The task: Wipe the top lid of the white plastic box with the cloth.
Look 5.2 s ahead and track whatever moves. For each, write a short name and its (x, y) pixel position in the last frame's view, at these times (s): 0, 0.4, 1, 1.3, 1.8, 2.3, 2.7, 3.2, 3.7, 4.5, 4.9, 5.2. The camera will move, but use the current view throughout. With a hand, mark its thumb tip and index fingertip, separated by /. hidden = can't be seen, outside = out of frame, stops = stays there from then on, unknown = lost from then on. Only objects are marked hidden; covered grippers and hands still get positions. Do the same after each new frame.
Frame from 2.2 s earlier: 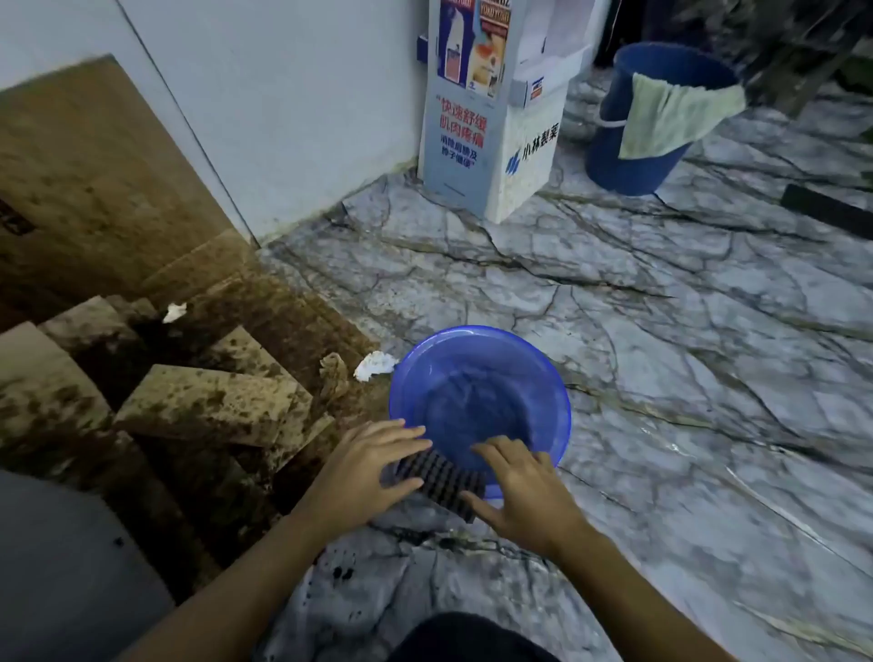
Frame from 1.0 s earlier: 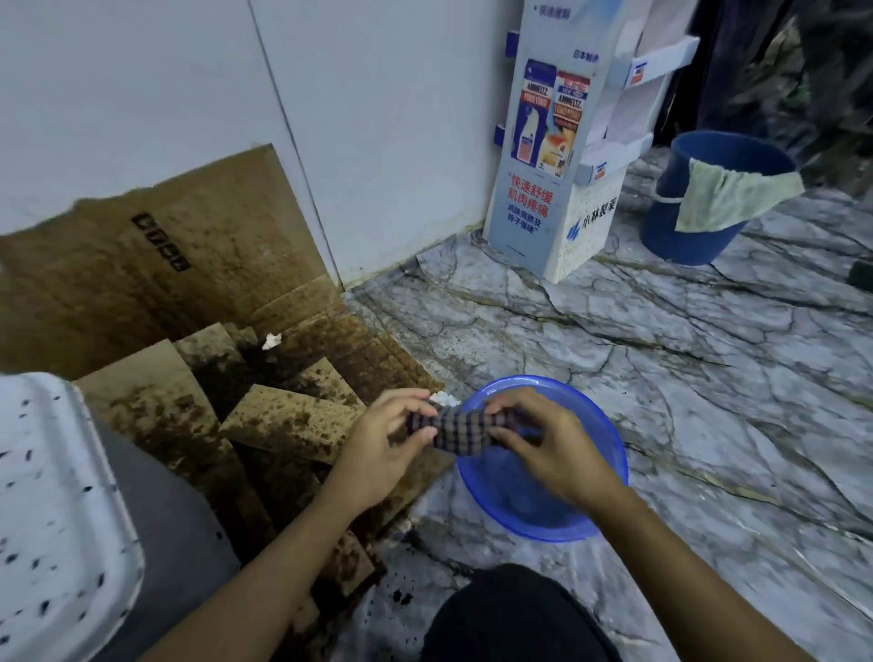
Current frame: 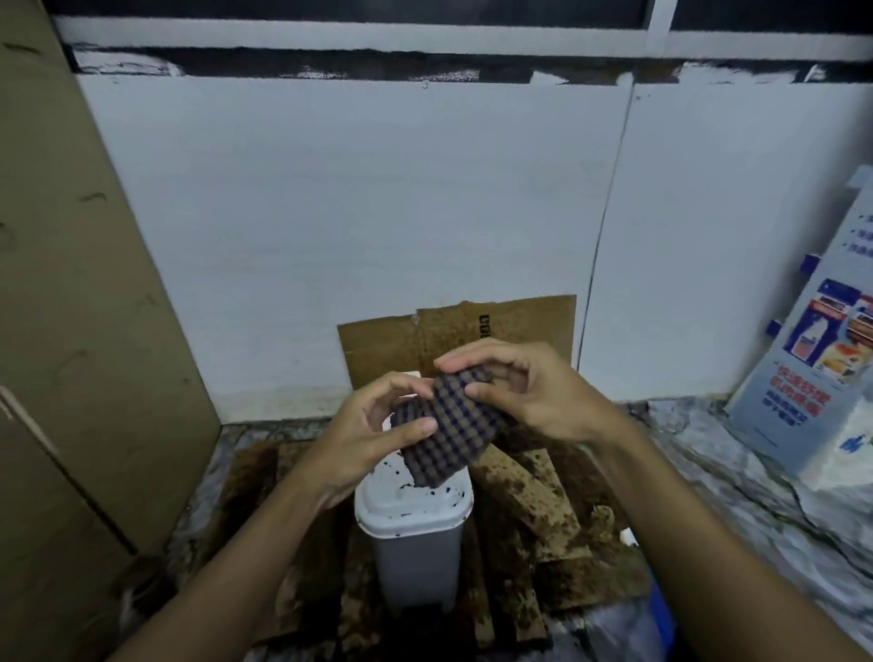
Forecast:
dark checkered cloth: (449, 423) (441, 419) (452, 417) (438, 442) (434, 451) (433, 455) (432, 457) (429, 432) (422, 398) (433, 460) (421, 400) (422, 403)
white lidded plastic box: (415, 505) (415, 505) (415, 505) (415, 505) (410, 474) stops
left hand: (437, 424)/(432, 402) (436, 413)/(446, 375) (444, 428)/(440, 381) (416, 449)/(412, 414) (394, 436)/(377, 413) (397, 447)/(383, 423) stops
right hand: (470, 389)/(449, 369) (461, 368)/(456, 343) (456, 418)/(452, 399) (438, 447)/(437, 422) (436, 450)/(436, 413) (424, 459)/(442, 418) (423, 460)/(438, 421) (419, 436)/(433, 405) (416, 396)/(422, 378) (424, 459)/(436, 428) (413, 398)/(425, 377) (414, 406)/(424, 383)

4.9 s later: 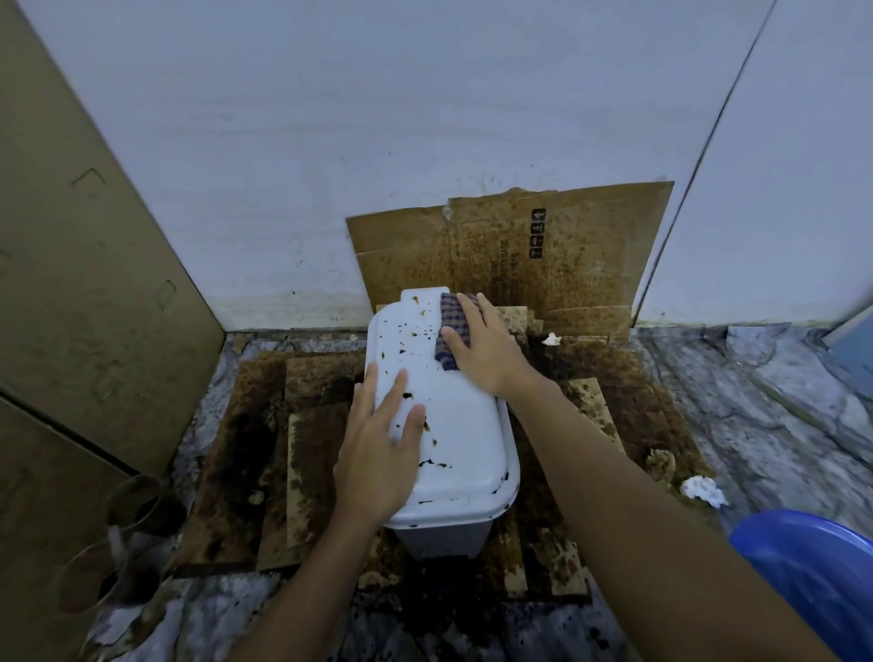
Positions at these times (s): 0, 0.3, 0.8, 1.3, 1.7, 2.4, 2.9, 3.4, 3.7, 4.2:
dark checkered cloth: (454, 326) (456, 332) (469, 434) (466, 430) (435, 429) (415, 394) (421, 331) (423, 405) (424, 350) (431, 319)
left hand: (420, 402)/(406, 365) (421, 404)/(406, 365) (416, 405)/(404, 369) (461, 423)/(465, 397) (408, 423)/(414, 388) (422, 368)/(398, 332) (428, 315)/(405, 287) (432, 382)/(411, 339) (428, 331)/(411, 301) (436, 307)/(422, 282)
right hand: (444, 325)/(460, 295) (445, 338)/(460, 303) (457, 437)/(477, 381) (469, 416)/(490, 363) (472, 408)/(484, 361) (460, 389)/(479, 346) (457, 369)/(477, 331) stops

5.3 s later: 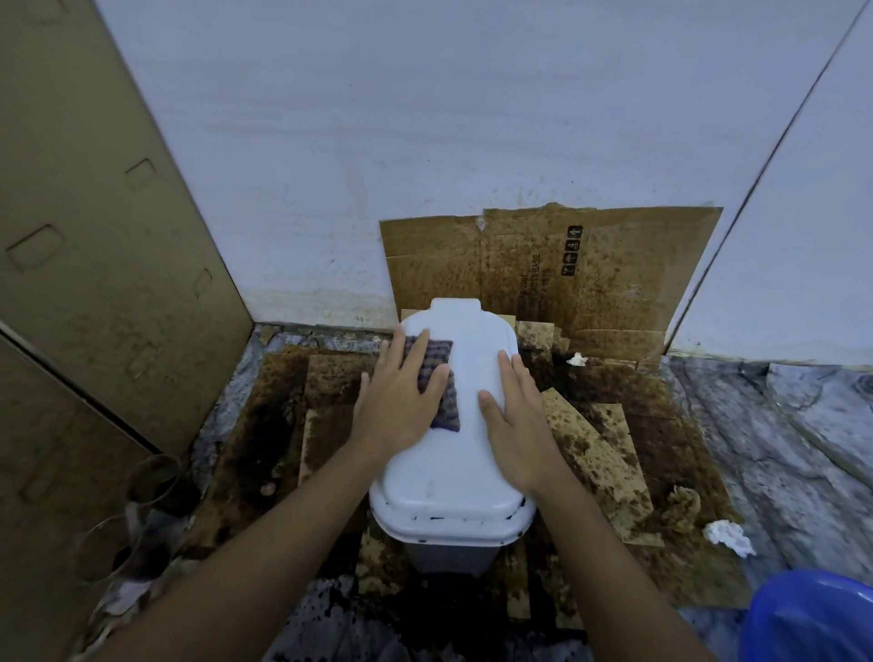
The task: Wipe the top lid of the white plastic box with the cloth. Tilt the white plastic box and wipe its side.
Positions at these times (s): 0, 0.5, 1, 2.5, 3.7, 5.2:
dark checkered cloth: (434, 381) (437, 470) (465, 465) (476, 463) (407, 464) (375, 482)
white lidded plastic box: (454, 435) (457, 439) (457, 438) (435, 436) (399, 436) (384, 449)
left hand: (444, 365)/(426, 329) (447, 451)/(422, 396) (446, 434)/(446, 372) (444, 426)/(423, 378) (389, 420)/(378, 371) (356, 427)/(357, 383)
right hand: (479, 387)/(502, 349) (483, 387)/(505, 352) (514, 403)/(509, 372) (488, 449)/(505, 401) (416, 458)/(439, 404) (384, 477)/(411, 419)

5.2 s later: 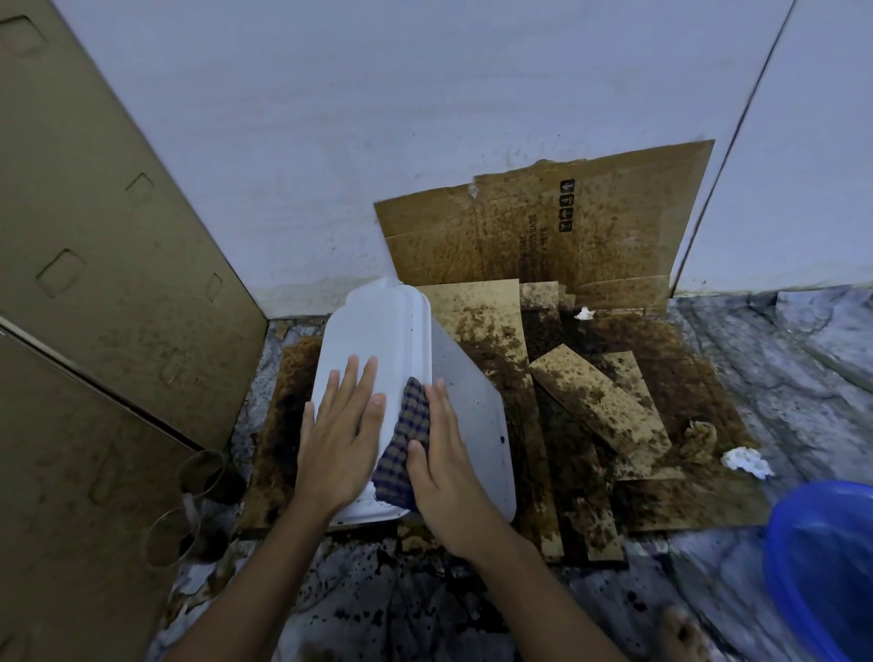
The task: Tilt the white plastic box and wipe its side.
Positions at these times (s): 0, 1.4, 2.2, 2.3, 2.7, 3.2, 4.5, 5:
dark checkered cloth: (404, 444) (404, 396) (393, 454) (391, 451) (393, 453) (419, 454) (435, 462) (449, 463)
left hand: (380, 397)/(375, 357) (374, 396)/(369, 358) (372, 390)/(363, 354) (373, 377)/(359, 346) (388, 373)/(363, 337) (395, 396)/(372, 347) (360, 397)/(343, 354) (369, 391)/(354, 350)
right hand: (411, 438)/(429, 383) (405, 392)/(421, 342) (405, 446)/(415, 393) (402, 444)/(412, 391) (406, 444)/(415, 395) (422, 442)/(428, 398) (441, 452)/(449, 418) (454, 453)/(465, 419)

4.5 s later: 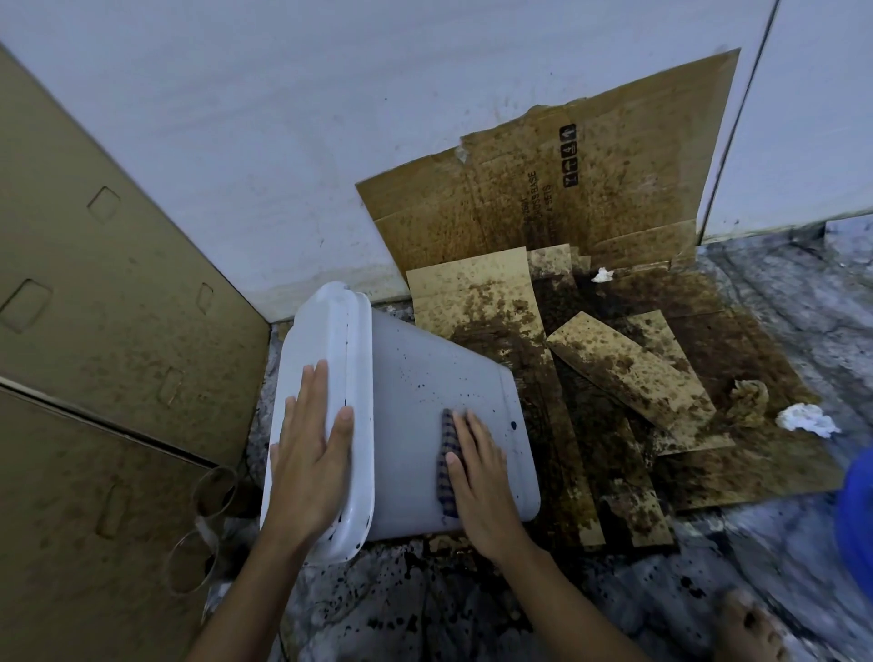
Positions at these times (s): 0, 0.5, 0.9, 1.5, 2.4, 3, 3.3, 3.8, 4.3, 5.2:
dark checkered cloth: (449, 463) (465, 462) (406, 457) (487, 458) (434, 449) (481, 402) (475, 382) (395, 354) (454, 380) (400, 350)
left hand: (347, 406)/(322, 359) (358, 398)/(333, 353) (362, 395)/(338, 351) (340, 400)/(318, 352) (348, 397)/(326, 347) (343, 397)/(321, 350) (341, 397)/(319, 351) (355, 395)/(331, 346) stops
right hand: (454, 451)/(460, 412) (469, 450)/(477, 411) (413, 448)/(416, 399) (491, 449)/(497, 417) (439, 438)/(442, 395) (483, 389)/(488, 363) (478, 371)/(482, 346) (400, 348)/(405, 310) (458, 374)/(463, 344) (407, 335)/(407, 303)

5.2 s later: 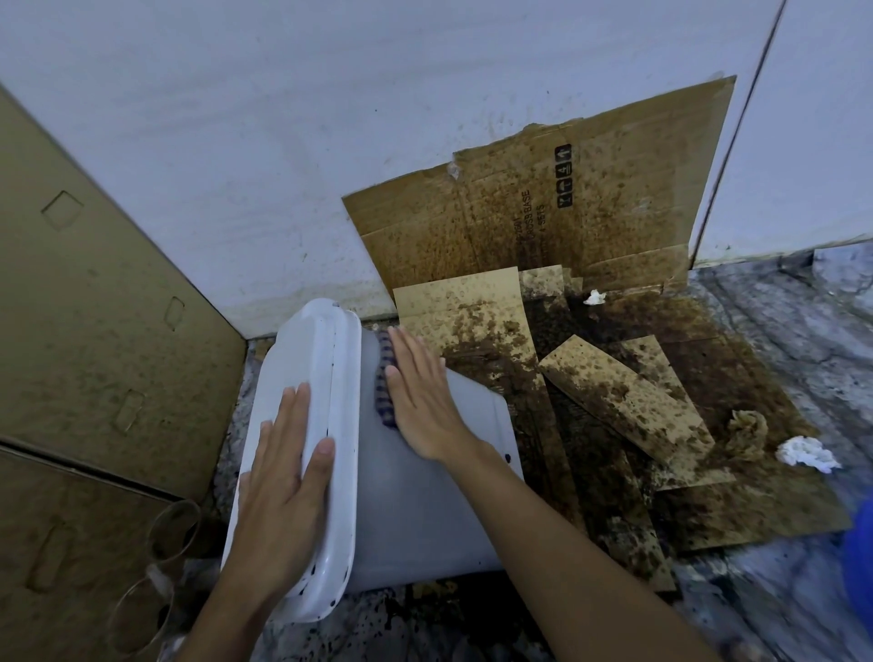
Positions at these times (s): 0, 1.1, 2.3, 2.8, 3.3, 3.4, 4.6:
dark checkered cloth: (386, 379) (399, 400) (499, 404) (517, 397) (495, 399) (501, 396) (431, 346)
white lidded plastic box: (368, 461) (369, 459) (444, 440) (469, 437) (469, 441) (469, 441) (475, 430)
left hand: (326, 442)/(303, 381) (357, 408)/(344, 367) (412, 415)/(380, 369) (439, 405)/(393, 354) (470, 402)/(468, 368) (488, 403)/(483, 367) (445, 326)/(419, 290)
right hand: (393, 363)/(394, 327) (407, 363)/(404, 318) (476, 383)/(478, 328) (501, 382)/(522, 319) (487, 361)/(499, 300) (502, 363)/(513, 305) (494, 375)/(516, 314)

